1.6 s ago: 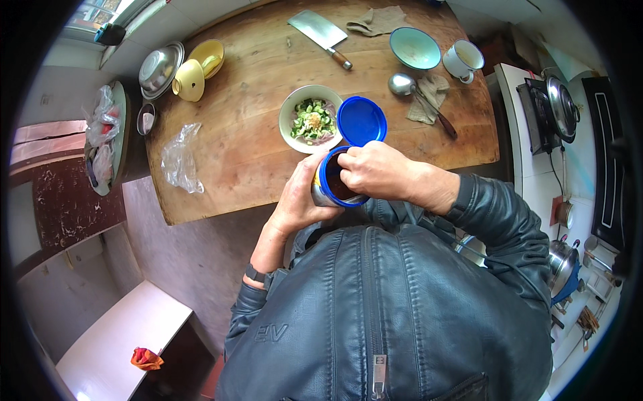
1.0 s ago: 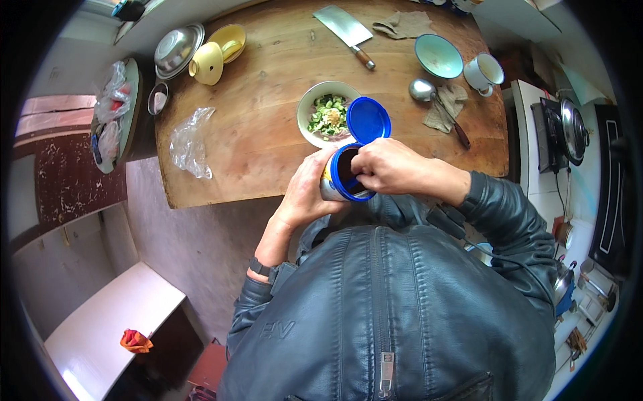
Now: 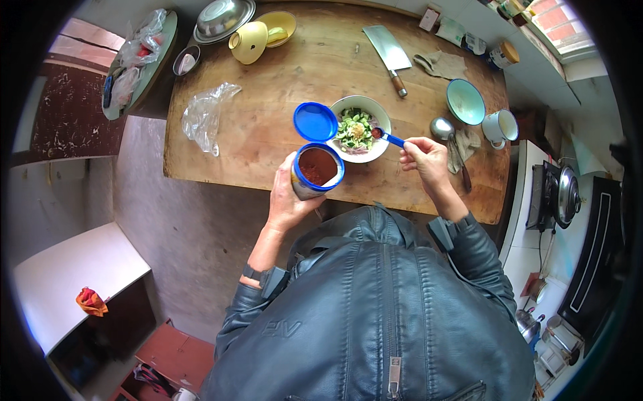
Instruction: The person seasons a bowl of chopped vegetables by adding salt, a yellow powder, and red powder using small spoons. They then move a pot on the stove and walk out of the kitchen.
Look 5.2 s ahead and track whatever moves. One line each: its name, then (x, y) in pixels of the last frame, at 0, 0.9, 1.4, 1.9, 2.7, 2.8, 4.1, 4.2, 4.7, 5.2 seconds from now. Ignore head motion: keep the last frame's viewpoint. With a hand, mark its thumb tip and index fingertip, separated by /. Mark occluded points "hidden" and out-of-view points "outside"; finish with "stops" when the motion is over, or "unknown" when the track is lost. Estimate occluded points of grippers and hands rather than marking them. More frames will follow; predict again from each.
spice canister with blue hinged lid: (316, 170) (298, 185) (301, 185) (302, 185) (305, 185) (305, 185) (304, 187) (303, 186) (325, 181) (359, 178)
small blue plastic spoon: (390, 138) (370, 132) (370, 132) (370, 131) (371, 130) (371, 130) (370, 129) (370, 128) (334, 179) (359, 178)
left hand: (323, 197)/(298, 153) (308, 210)/(275, 172) (310, 212)/(278, 171) stops
right hand: (407, 143)/(404, 143) (378, 138)/(379, 137) (375, 138)/(377, 138) (376, 137)/(378, 136) (379, 136)/(379, 136) (379, 136)/(379, 136) (380, 133)/(379, 136) (383, 133)/(382, 135) (357, 178)/(351, 173) (431, 114)/(408, 112)

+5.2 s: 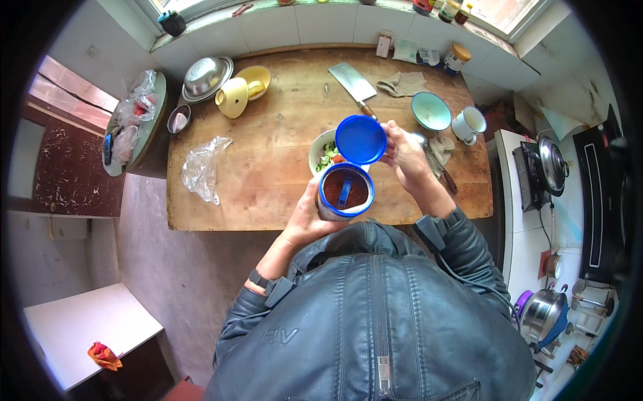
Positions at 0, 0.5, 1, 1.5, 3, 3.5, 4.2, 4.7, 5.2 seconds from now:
spice canister with blue hinged lid: (345, 192) (361, 182) (423, 181) (480, 123) (482, 25) hidden hidden hidden hidden
metal ladle with dark wooden handle: (433, 158) (433, 158) (433, 158) (433, 158) (433, 158) (433, 158) (433, 158) (424, 158) (395, 162)
left hand: (353, 222)/(334, 171) (358, 209)/(350, 157) (390, 209)/(390, 159) (415, 191)/(404, 132) (394, 172)/(388, 168) (393, 179)/(386, 173) (391, 188)/(393, 194) (344, 215)/(345, 214) (310, 222)/(312, 220)
right hand: (391, 124)/(374, 128) (362, 192)/(363, 154) (403, 194)/(411, 166) (414, 180)/(449, 130) (477, 22)/(496, 25) (481, 39)/(485, 42) (467, 160)/(463, 164) (432, 185)/(437, 182) (419, 163)/(430, 151)

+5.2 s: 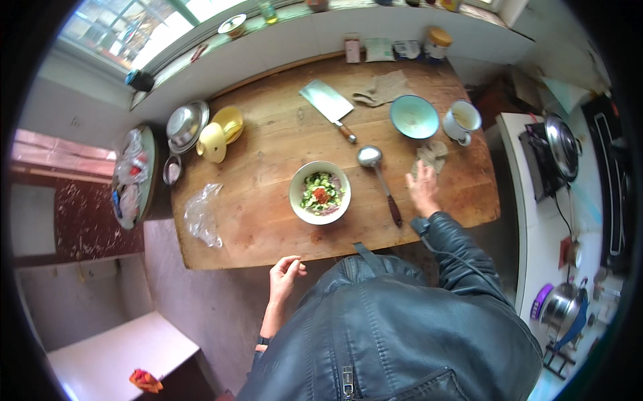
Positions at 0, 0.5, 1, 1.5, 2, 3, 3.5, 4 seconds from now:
beige checked dishcloth: (432, 156) (423, 174) (431, 176) stops
left hand: (297, 262)/(300, 259) (304, 260)/(308, 258) (318, 252)/(322, 251) (303, 242)/(305, 245) (252, 239)/(240, 235) (213, 228)/(206, 219) (261, 257)/(259, 256) (306, 292)/(303, 291)
right hand: (409, 176)/(420, 161) (430, 172)/(432, 173) (450, 181)/(449, 179) (442, 308)/(437, 314) (400, 333)/(396, 336) (414, 337)/(411, 338) (394, 360)/(387, 364) (384, 368)/(377, 373)

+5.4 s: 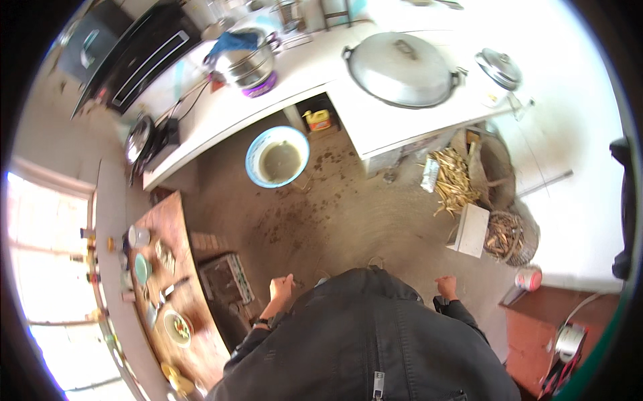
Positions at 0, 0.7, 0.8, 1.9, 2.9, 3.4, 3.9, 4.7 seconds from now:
left hand: (291, 276)/(292, 286) (244, 294)/(241, 294) (228, 291)/(228, 291) (161, 251)/(165, 250) (150, 247)/(156, 248) (138, 218)/(138, 221) (134, 179)/(132, 181) (134, 183)/(132, 184)
right hand: (441, 277)/(437, 279) (392, 237)/(397, 246) (373, 229)/(378, 241) (269, 186)/(277, 192) (222, 160)/(225, 164) (181, 119)/(183, 120) (176, 118)/(177, 119) (181, 119)/(186, 124)

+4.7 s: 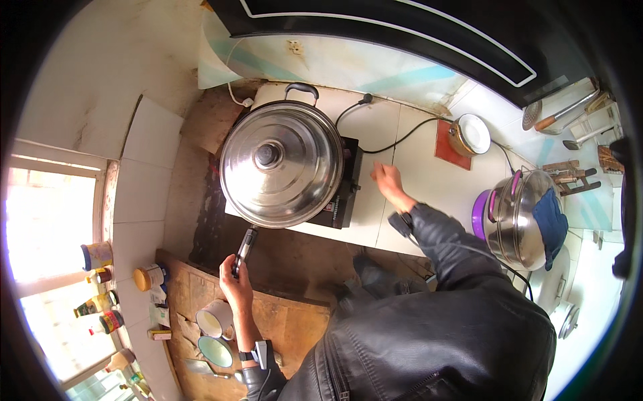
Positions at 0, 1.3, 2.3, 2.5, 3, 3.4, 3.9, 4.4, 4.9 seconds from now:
long-handled wok with steel lid: (281, 163) (288, 160) (282, 106) (287, 120) (297, 146) (295, 151) (276, 170) (277, 175) (277, 175)
left hand: (241, 264)/(233, 257) (260, 251)/(247, 257) (232, 238)/(218, 244) (241, 243)/(227, 249) (264, 251)/(253, 257) (267, 250)/(255, 257) (261, 260)/(242, 256) (289, 349)/(290, 353) (285, 356)/(268, 352)
right hand: (375, 162)/(375, 175) (315, 84)/(314, 84) (310, 37)/(307, 43) (313, 49)/(310, 54) (317, 75)/(318, 73) (314, 77)/(315, 74) (323, 85)/(328, 81) (373, 147)/(383, 162) (411, 261)/(406, 256)

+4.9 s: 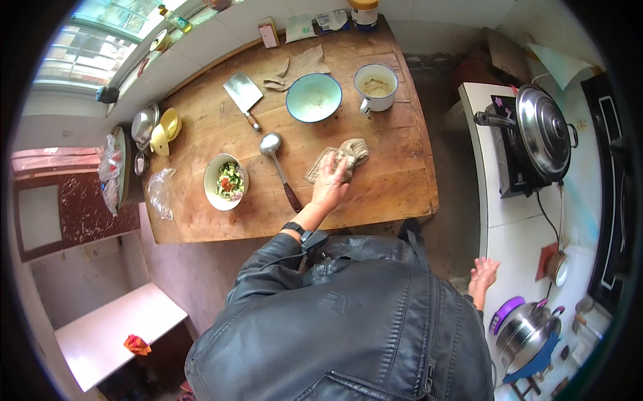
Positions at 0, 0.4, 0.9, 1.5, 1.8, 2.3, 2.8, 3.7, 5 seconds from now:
left hand: (344, 186)/(345, 163) (351, 191)/(352, 186) (324, 251)/(323, 247) (286, 297)/(286, 292) (271, 311)/(272, 306) (260, 338)/(262, 334) (269, 362)/(269, 356) (239, 370)/(240, 369) (166, 316)/(169, 318)
right hand: (500, 262)/(489, 258) (449, 303)/(438, 297) (416, 306)/(406, 304) (384, 309)/(377, 309) (374, 330)/(366, 332) (361, 341)/(356, 343) (355, 349)/(353, 353) (286, 338)/(289, 342) (156, 261)/(159, 264)

